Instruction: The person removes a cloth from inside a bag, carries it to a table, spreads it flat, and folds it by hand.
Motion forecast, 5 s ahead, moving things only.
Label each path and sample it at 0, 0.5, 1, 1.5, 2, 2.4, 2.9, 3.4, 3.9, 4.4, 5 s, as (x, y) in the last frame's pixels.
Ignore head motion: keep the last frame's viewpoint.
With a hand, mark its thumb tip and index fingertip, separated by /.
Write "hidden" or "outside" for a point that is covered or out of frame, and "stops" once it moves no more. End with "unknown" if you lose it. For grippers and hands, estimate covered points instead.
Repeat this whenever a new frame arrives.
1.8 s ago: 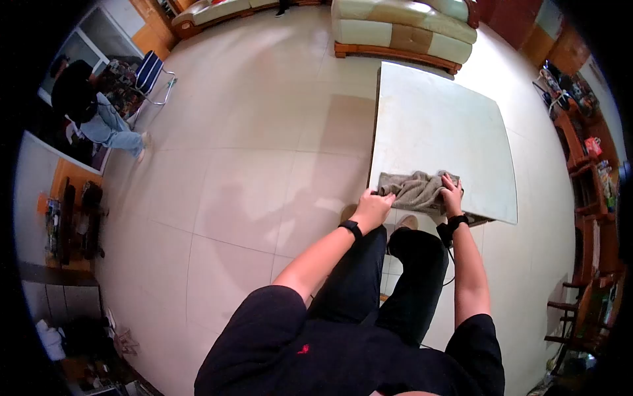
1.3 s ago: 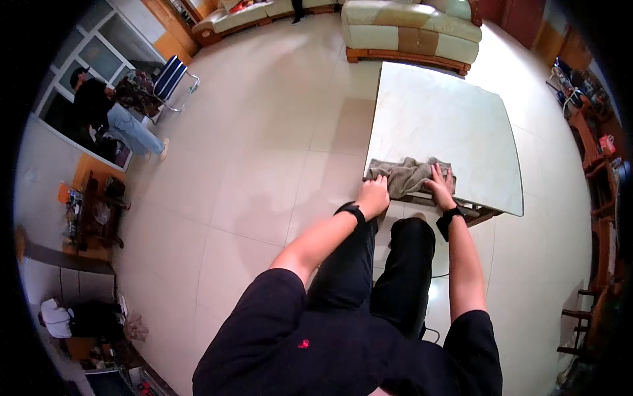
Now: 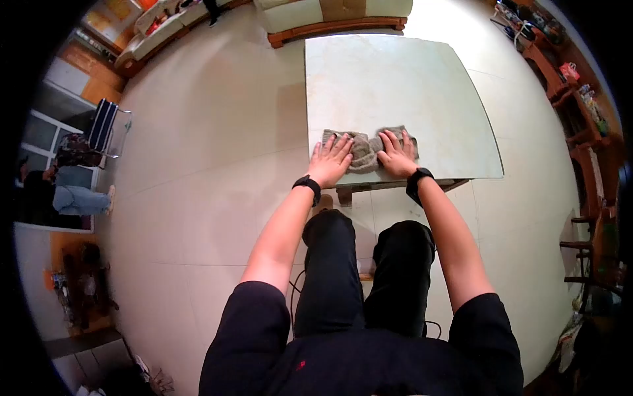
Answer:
gray-brown cloth: (367, 151) (370, 155) (370, 158) (392, 165) (377, 188) (369, 193) (374, 136) stops
left hand: (349, 159)/(349, 140) (353, 169)/(352, 151) (347, 166)/(349, 156) (386, 168)/(380, 136) (370, 163)/(383, 163) (364, 165)/(367, 172) (372, 123)/(361, 88) (366, 213)/(356, 180) (373, 201)/(361, 173) (332, 260)/(322, 221) (233, 347)/(204, 308)
right hand: (379, 155)/(381, 136) (376, 154)/(380, 134) (384, 172)/(392, 158) (401, 159)/(388, 144) (405, 179)/(393, 173) (388, 179)/(395, 167) (394, 166)/(392, 155) (378, 196)/(385, 169) (387, 195)/(395, 178) (387, 194)/(389, 179) (388, 198)/(386, 188)

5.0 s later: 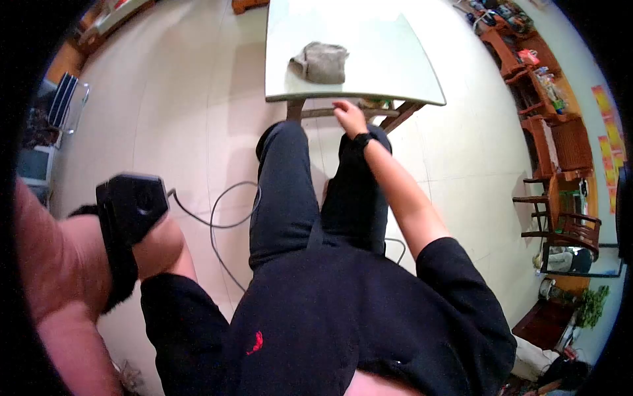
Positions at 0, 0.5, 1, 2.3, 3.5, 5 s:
gray-brown cloth: (321, 63) (321, 63) (321, 63) (321, 56) (321, 55) (339, 76)
left hand: (171, 145)/(162, 83) (161, 144)/(150, 73) unknown
right hand: (335, 110)/(333, 103) (332, 112)/(329, 106) (330, 113)/(326, 108) (318, 76)/(326, 57) (317, 73)/(325, 55) (352, 54)/(352, 55)

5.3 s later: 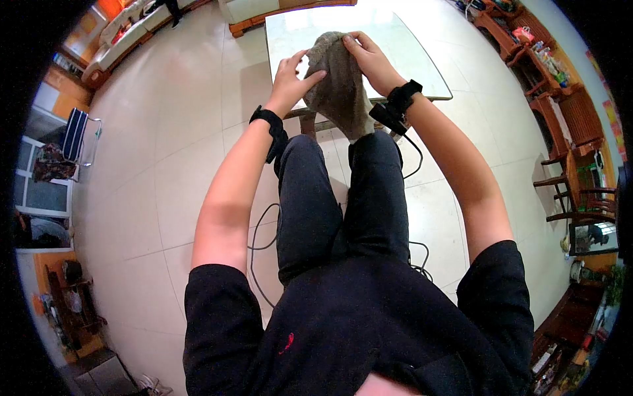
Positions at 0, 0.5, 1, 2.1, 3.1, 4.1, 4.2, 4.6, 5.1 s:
gray-brown cloth: (337, 83) (320, 76) (318, 47) (342, 76) hidden (338, 65) stops
left hand: (324, 74)/(305, 51) (314, 31)/(317, 32) (278, 28)/(273, 28) (339, 90)/(327, 73) unknown
right hand: (346, 39)/(340, 40) (337, 82)/(336, 69) (370, 38)/(365, 31) (344, 89)/(352, 77) unknown

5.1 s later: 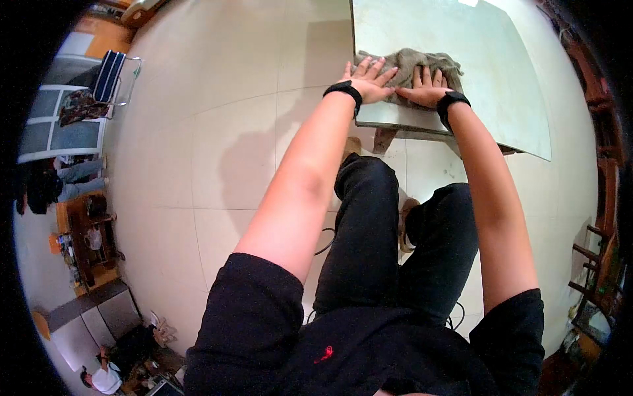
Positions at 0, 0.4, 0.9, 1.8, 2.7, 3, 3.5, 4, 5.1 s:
gray-brown cloth: (408, 73) (409, 69) (409, 57) (398, 54) (400, 48) (420, 84) (580, 247) (593, 253) (578, 186)
left hand: (395, 90)/(393, 69) (396, 85)/(394, 62) (394, 72)/(391, 48) (390, 55)/(385, 32) (389, 56)/(387, 35) (397, 112)/(396, 84) (593, 227)/(565, 182) unknown
right hand: (392, 92)/(414, 71) (403, 94)/(419, 73) (401, 86)/(417, 65) (399, 67)/(404, 49) (404, 66)/(404, 47) (422, 107)/(419, 94) unknown

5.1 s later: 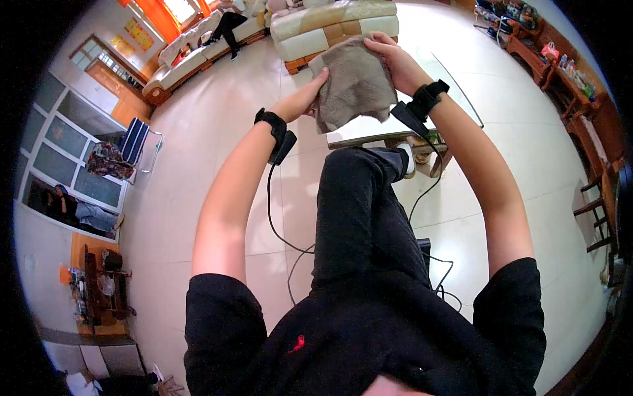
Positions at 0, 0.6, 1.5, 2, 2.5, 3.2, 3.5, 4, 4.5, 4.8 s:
gray-brown cloth: (354, 83) (358, 84) (336, 123) (336, 127) (337, 115) (340, 88) (343, 111) (351, 99) (356, 114) (357, 111)
left hand: (325, 69)/(333, 83) (335, 83)/(361, 92) (320, 112)/(325, 114) (322, 128)/(328, 131) (308, 102)/(317, 103) (308, 70)/(313, 73) (321, 92)/(320, 93) (328, 104)/(330, 106) (359, 126)/(350, 110) (361, 123)/(353, 109)
right hand: (368, 41)/(361, 38) (365, 46)/(358, 44) (346, 104)/(347, 98) (345, 110)/(344, 103) (351, 103)/(347, 97) (361, 74)/(364, 70) (363, 94)/(366, 90) (372, 101)/(374, 95) (359, 119)/(363, 107) (360, 118)/(363, 106)

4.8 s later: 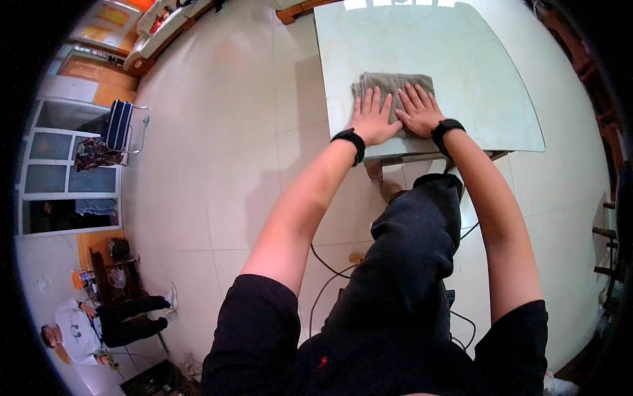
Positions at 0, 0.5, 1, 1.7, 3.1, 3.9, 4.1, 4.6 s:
gray-brown cloth: (393, 101) (395, 91) (395, 89) (401, 93) (376, 98) (384, 93) (396, 91) (399, 93)
left hand: (400, 125)/(387, 95) (400, 110)/(388, 84) (399, 118)/(385, 87) (393, 144)/(388, 95) (361, 132)/(362, 114) (378, 121)/(374, 109) (389, 118)/(385, 111) (380, 123)/(385, 102)
right hand: (398, 113)/(401, 91) (396, 102)/(400, 84) (398, 105)/(406, 83) (416, 124)/(409, 91) (391, 124)/(383, 107) (407, 114)/(396, 97) (422, 115)/(411, 95) (417, 115)/(412, 97)

